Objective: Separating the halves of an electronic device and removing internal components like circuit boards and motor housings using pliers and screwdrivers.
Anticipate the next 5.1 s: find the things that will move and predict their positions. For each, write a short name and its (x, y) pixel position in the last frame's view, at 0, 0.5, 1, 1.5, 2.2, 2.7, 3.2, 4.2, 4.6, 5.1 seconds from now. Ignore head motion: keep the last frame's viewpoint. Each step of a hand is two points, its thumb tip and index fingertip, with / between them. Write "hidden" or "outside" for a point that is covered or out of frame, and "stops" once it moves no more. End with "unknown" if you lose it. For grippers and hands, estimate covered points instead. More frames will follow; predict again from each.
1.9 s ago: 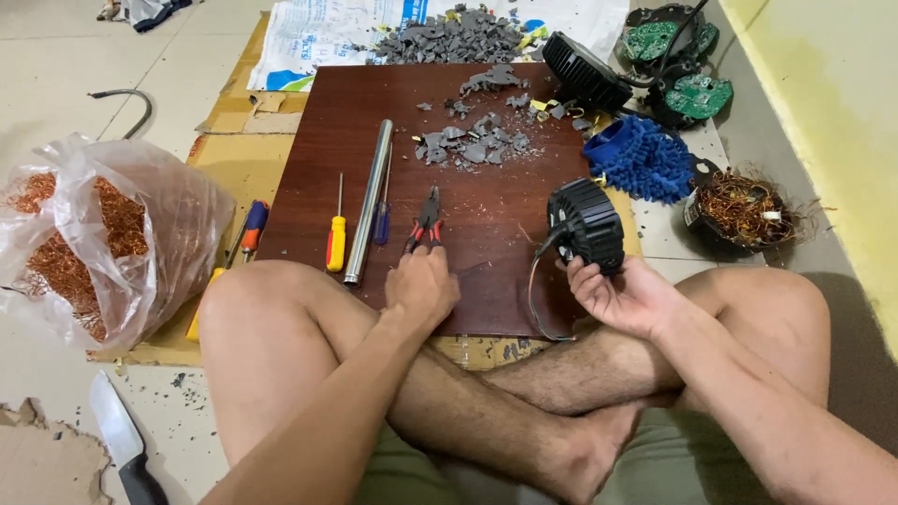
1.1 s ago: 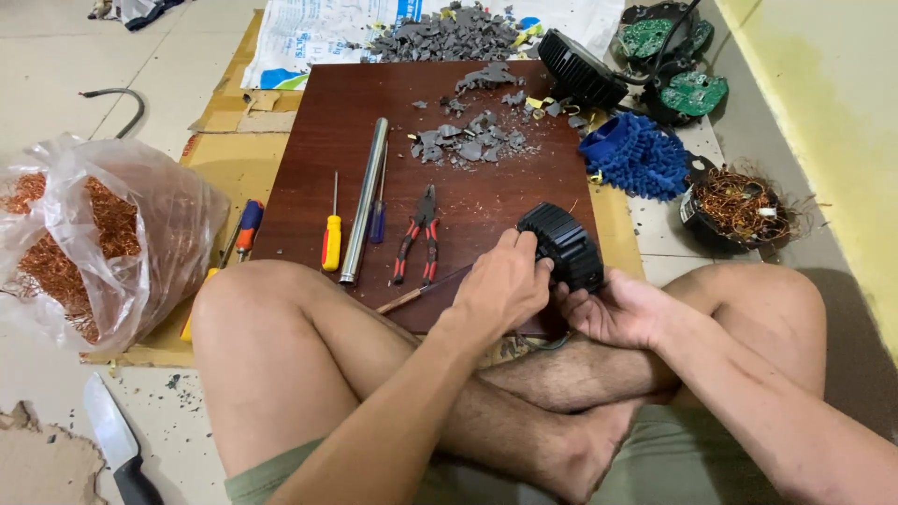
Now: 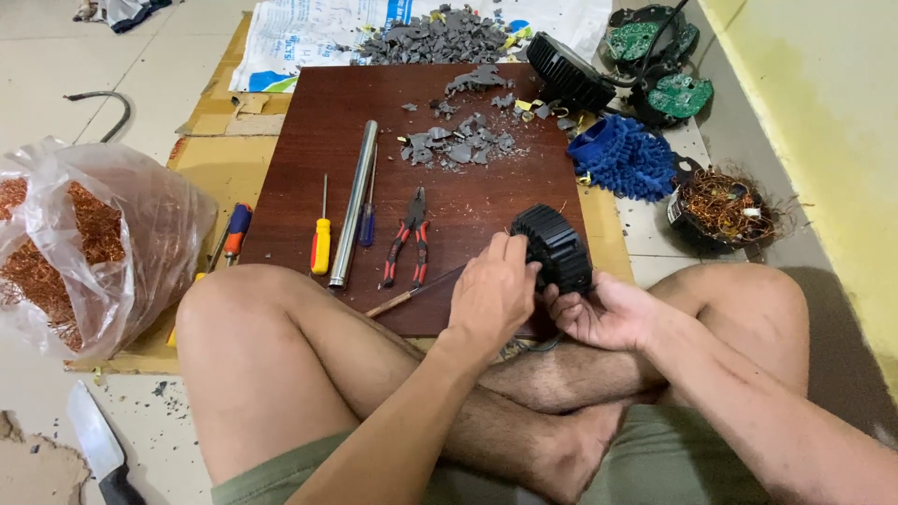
small black finned housing with silver interior: (553, 248) (554, 249) (550, 252) (550, 250) (547, 252) (544, 258) (540, 260) stops
left hand: (534, 269)/(521, 250) (537, 265)/(520, 249) (534, 267)/(522, 250) (530, 266)/(517, 256) (528, 270)/(515, 259) (522, 266)/(512, 267) (516, 265)/(508, 266) (512, 268)/(505, 266) (512, 267)/(505, 271) (518, 275)/(502, 258)

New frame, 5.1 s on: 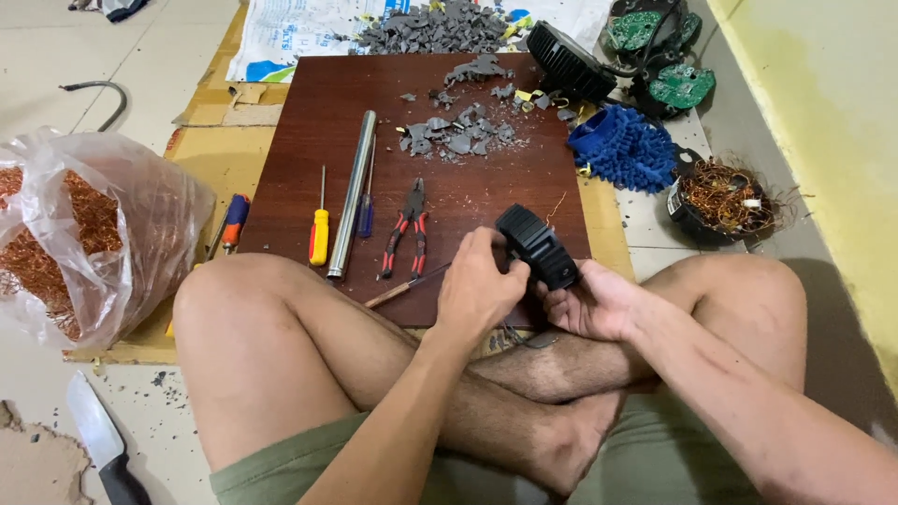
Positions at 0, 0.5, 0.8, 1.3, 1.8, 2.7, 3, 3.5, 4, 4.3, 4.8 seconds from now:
small black finned housing with silver interior: (536, 247) (534, 249) (534, 248) (539, 247) (535, 248) (539, 248) (535, 248) (540, 243) (608, 218) (594, 215) (499, 248)
short black cable with colored wires: hidden (517, 338) (519, 339) (505, 287) (501, 285) (502, 287) (499, 294) (501, 285) (552, 230) (546, 232) (530, 305)
left hand: (516, 263)/(501, 246) (518, 269)/(504, 256) (521, 268)/(500, 248) (514, 257)/(507, 258) (502, 243)/(503, 247) (512, 253)/(504, 248) (515, 260)/(503, 249) (506, 251)/(504, 247) (493, 320)/(491, 316) (395, 276)/(394, 273) (513, 268)/(513, 254)
right hand: (551, 276)/(544, 280) (552, 277)/(542, 279) (551, 275)/(541, 279) (551, 276)/(542, 279) (550, 278)/(542, 282) (553, 278)/(544, 281) (553, 278)/(544, 283) (558, 276)/(547, 277) (595, 249)/(589, 237) (594, 249)/(581, 245) (535, 242)/(541, 242)

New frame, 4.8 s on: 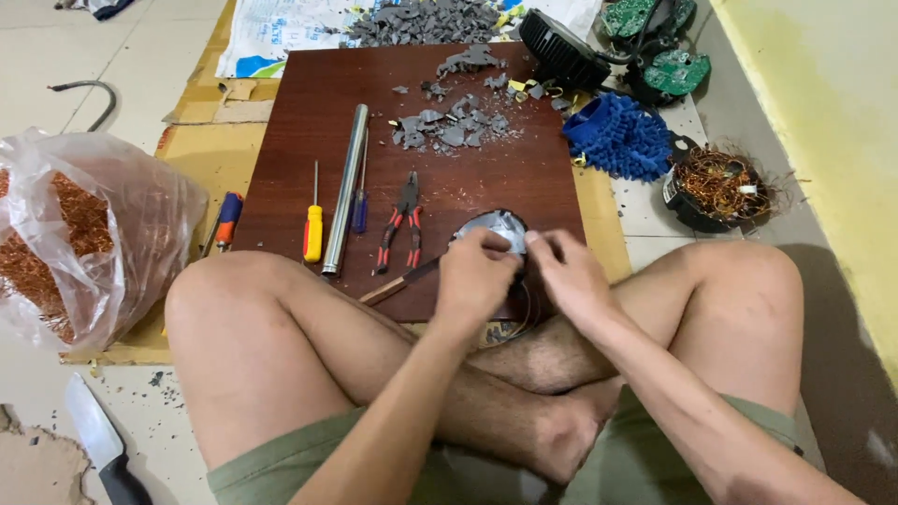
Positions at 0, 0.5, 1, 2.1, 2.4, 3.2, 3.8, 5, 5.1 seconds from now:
small black finned housing with silver interior: (494, 241) (506, 249) (495, 264) (467, 240) (470, 241) (461, 235) (490, 239) (445, 204) (451, 212)
short black cable with colored wires: (526, 297) (519, 304) (517, 312) (514, 262) (529, 304) (493, 262) (464, 267) (554, 248) (551, 249)
left hand: (507, 261)/(507, 247) (511, 230)/(512, 235) (482, 313)/(483, 298) (472, 269)/(467, 268) (464, 266)/(461, 265) (423, 248)/(437, 263) (438, 250)/(444, 267) (450, 240)/(447, 219) (452, 249)/(443, 215)
right hand: (530, 234)/(536, 235) (604, 217)/(587, 217) (543, 182)/(543, 181) (558, 220)/(558, 211) (500, 265)/(504, 281) (529, 252)/(520, 249) (476, 300)/(483, 276) (560, 257)/(539, 245) (555, 258)/(535, 245)

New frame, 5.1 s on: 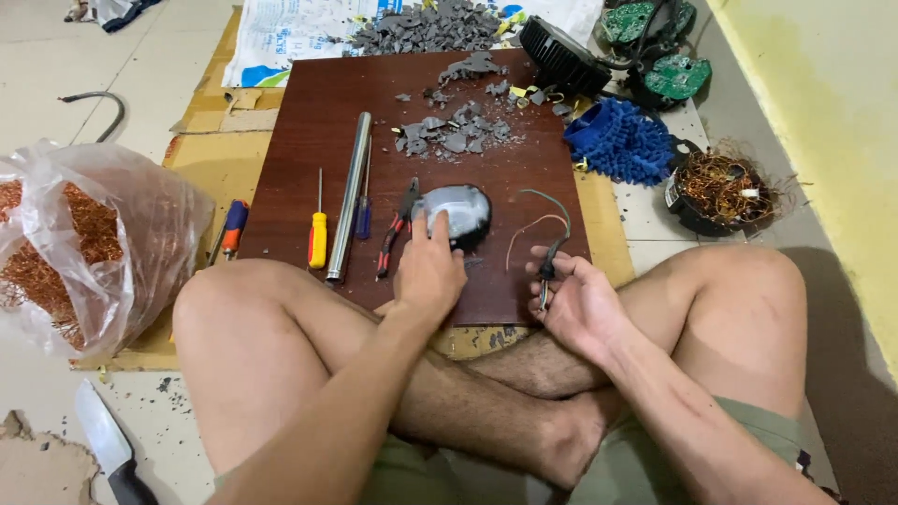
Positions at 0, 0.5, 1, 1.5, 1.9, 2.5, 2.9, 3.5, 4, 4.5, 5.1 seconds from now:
small black finned housing with silver interior: (452, 217) (455, 237) (454, 238) (461, 237) (463, 237) (558, 203) (690, 92) (690, 127) stops
short black cable with colored wires: (551, 252) (535, 250) (532, 253) (683, 142) (785, 60) hidden hidden hidden hidden hidden hidden
large black finned device with label and cable: (564, 58) (564, 58) (564, 58) (564, 58) (564, 58) (564, 58) (564, 58) (564, 58) (550, 47) (544, 120) (534, 198)
small knife with wooden handle: (384, 307) (384, 307) (384, 307) (384, 307) (384, 307) (384, 307) (384, 307) (434, 283) (427, 279) (429, 284) (414, 291)
left hand: (454, 254)/(444, 220) (443, 275)/(432, 274) (437, 277)/(429, 264) (454, 291)/(434, 256) (459, 283)/(444, 272) (484, 281)/(466, 236) (472, 279)/(455, 269) (469, 272)/(455, 266) (467, 271)/(456, 271) (473, 286)/(459, 282) (449, 297)/(447, 284)
right hand: (556, 262)/(536, 249) (528, 270)/(524, 260) (526, 266)/(521, 265) (684, 162)/(688, 143) (753, 80)/(778, 59) (573, 220)/(579, 224) (691, 105)/(687, 96) (614, 79)/(598, 90) (574, 48)/(567, 60) (564, 132)/(566, 151) (577, 194)/(591, 202)

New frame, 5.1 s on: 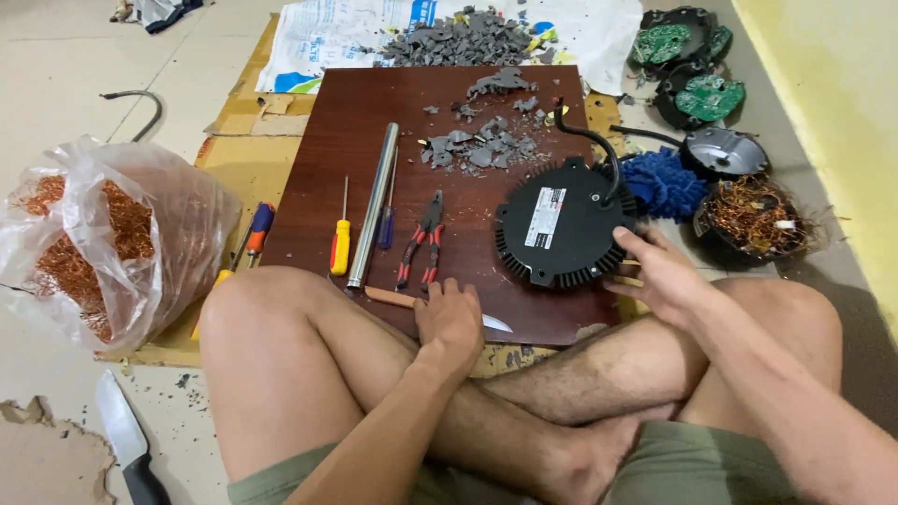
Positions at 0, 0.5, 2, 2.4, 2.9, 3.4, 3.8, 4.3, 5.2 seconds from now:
large black finned device with label and cable: (564, 224) (568, 228) (535, 257) (512, 263) (536, 257) (569, 255) (554, 256) stops
large yellow and red screwdriver: (215, 288) (215, 288) (215, 288) (226, 294) (225, 218) (436, 262) (453, 314) (494, 331) (497, 337)
small knife with wooden handle: (435, 309) (460, 325) (424, 316) stops
left hand: (469, 315)/(467, 301) (463, 312)/(466, 304) (253, 242)/(251, 251) (208, 318)/(198, 319) (233, 247)/(224, 254) (432, 273)/(431, 272) (436, 325)/(441, 316) (468, 350)/(478, 329) (486, 359)/(486, 333)
right hand: (609, 222)/(621, 229) (619, 229)/(632, 244) (582, 206)/(606, 221) (583, 205)/(600, 244) (555, 244)/(589, 236) (595, 242)/(634, 248) (562, 254)/(612, 263) (564, 260)/(612, 258) (621, 201)/(615, 238)

